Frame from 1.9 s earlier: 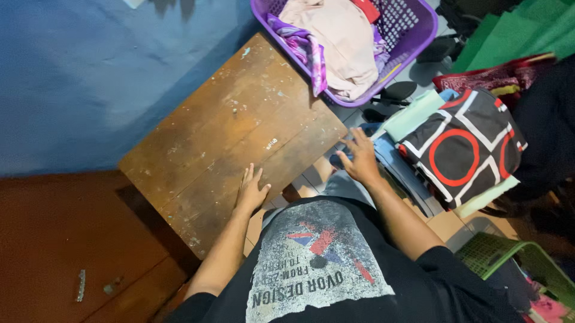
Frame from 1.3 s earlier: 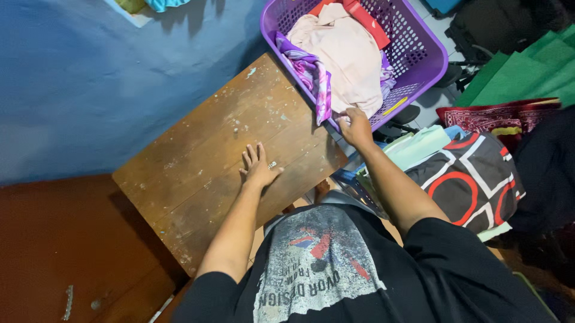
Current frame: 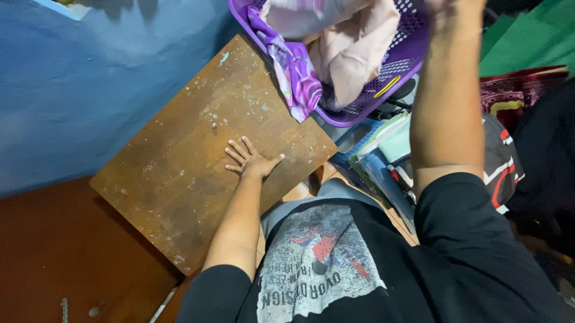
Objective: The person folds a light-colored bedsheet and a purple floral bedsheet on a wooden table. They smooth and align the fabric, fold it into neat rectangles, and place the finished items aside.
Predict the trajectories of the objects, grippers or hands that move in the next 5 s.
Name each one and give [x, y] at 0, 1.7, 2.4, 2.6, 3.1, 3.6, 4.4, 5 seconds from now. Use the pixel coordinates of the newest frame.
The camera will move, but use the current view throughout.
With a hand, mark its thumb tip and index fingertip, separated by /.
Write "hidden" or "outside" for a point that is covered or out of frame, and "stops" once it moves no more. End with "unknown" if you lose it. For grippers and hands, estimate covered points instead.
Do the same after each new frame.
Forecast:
pale pink bedsheet with flower motif: [346, 40] [167, 156] [238, 131] [236, 140] [222, 158] [206, 174] [189, 187] [182, 190]
left hand: [285, 158]/[240, 137] outside [226, 210]/[229, 205] [230, 196]/[228, 187] [234, 198]/[233, 195] [176, 217]/[167, 215] [204, 248]/[195, 240] [194, 227]/[182, 222]
right hand: outside/[404, 2] [267, 165]/[270, 161] [328, 128]/[334, 124] [316, 117]/[317, 114] [254, 234]/[253, 226] [304, 144]/[316, 121] [284, 154]/[284, 150] [214, 146]/[219, 138]

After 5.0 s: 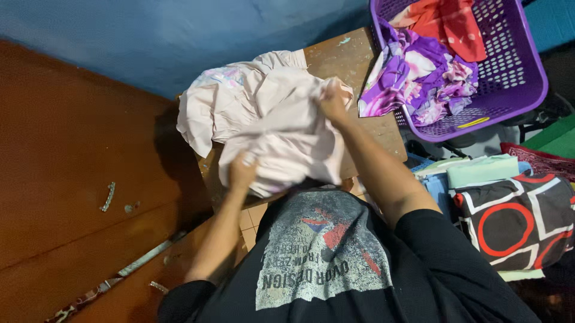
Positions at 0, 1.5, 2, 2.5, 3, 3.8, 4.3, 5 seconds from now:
pale pink bedsheet with flower motif: [265, 121] [281, 109] [281, 109] [277, 99] [278, 116] [267, 103] [274, 98] [262, 116]
left hand: [259, 158]/[251, 149] [309, 173]/[290, 142] [280, 193]/[267, 178] [219, 121]/[224, 123] [209, 147]/[212, 152] [207, 122]/[200, 117] [149, 124]/[156, 115] [234, 178]/[226, 166]
right hand: [311, 97]/[317, 92] [352, 93]/[356, 92] [364, 133]/[363, 130] [357, 88]/[352, 89] [389, 109]/[393, 111] [358, 81]/[349, 77] [449, 55]/[435, 50] [330, 135]/[324, 137]

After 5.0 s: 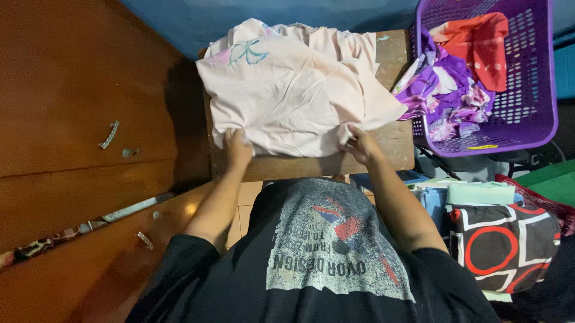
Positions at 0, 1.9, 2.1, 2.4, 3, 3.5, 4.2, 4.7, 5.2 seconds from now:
pale pink bedsheet with flower motif: [292, 90] [273, 34] [267, 37] [267, 68] [271, 72] [266, 83] [270, 83] [271, 80] outside
right hand: [352, 127]/[346, 128] outside outside [424, 50]/[418, 47] [370, 67]/[366, 75] [323, 52]/[337, 31] [370, 40]/[373, 38] [341, 45]/[342, 47] outside

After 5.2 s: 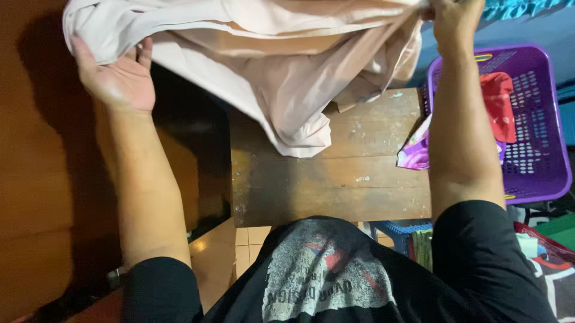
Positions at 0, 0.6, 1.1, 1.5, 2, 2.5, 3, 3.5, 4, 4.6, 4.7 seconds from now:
pale pink bedsheet with flower motif: [279, 58] [304, 80] [312, 57] [358, 100] [356, 68] [307, 74] [302, 76] [297, 60] [306, 80] [310, 150] [298, 155]
left hand: [77, 48]/[99, 19] [126, 42]/[143, 31] [123, 52]/[128, 33] [301, 135]/[311, 134] [252, 5]/outside [232, 100]/[250, 97] [269, 68]/[285, 67] [169, 27]/[184, 13] [95, 127]/[101, 130] [187, 244]/[189, 240] [177, 258]/[180, 251]
right hand: outside/[437, 0] [456, 45]/[465, 46] outside [458, 142]/[452, 139] [459, 81]/[451, 79] [339, 59]/[333, 56] [321, 68]/[313, 68] unknown

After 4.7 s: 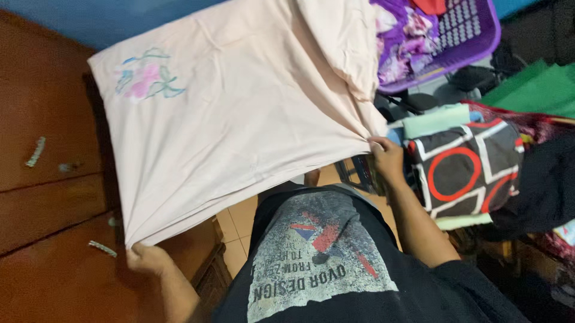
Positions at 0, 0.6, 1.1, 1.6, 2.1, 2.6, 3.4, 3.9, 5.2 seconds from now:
pale pink bedsheet with flower motif: [238, 103] [251, 112] [260, 107] [257, 106] [265, 92] [260, 76] outside outside [237, 64]
left hand: [133, 240]/[135, 233] [152, 239]/[147, 235] [155, 229]/[151, 229] [166, 219]/[162, 225] [145, 193]/[141, 192] [129, 193]/[121, 190] outside unknown
right hand: [372, 146]/[370, 142] [342, 158]/[343, 152] [363, 136]/[365, 136] [357, 126]/[359, 131] [373, 115]/[386, 106] [367, 103]/[364, 106] unknown

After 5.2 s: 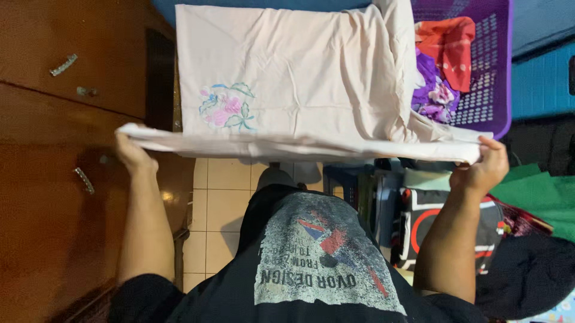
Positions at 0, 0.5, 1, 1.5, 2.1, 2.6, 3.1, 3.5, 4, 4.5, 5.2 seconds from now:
pale pink bedsheet with flower motif: [296, 94] [304, 89] [316, 62] [318, 71] [323, 65] [303, 102] [311, 84] [311, 83] [323, 84] [327, 69] [310, 65]
left hand: [124, 132]/[137, 126] [122, 49]/[137, 47] [196, 47]/[173, 38] [208, 121]/[199, 123] [146, 125]/[145, 126] [199, 188]/[196, 192] [215, 88]/[199, 73] [219, 74]/[211, 70] [199, 98]/[196, 94] [177, 92]/[175, 90] [179, 27]/[168, 24]
right hand: [485, 149]/[483, 141] [525, 59]/[521, 55] [448, 36]/[457, 20] [425, 108]/[419, 118] [497, 119]/[500, 108] [412, 173]/[410, 182] [391, 76]/[396, 62] [363, 57]/[368, 34] [444, 93]/[449, 95] [455, 69]/[453, 64] outside

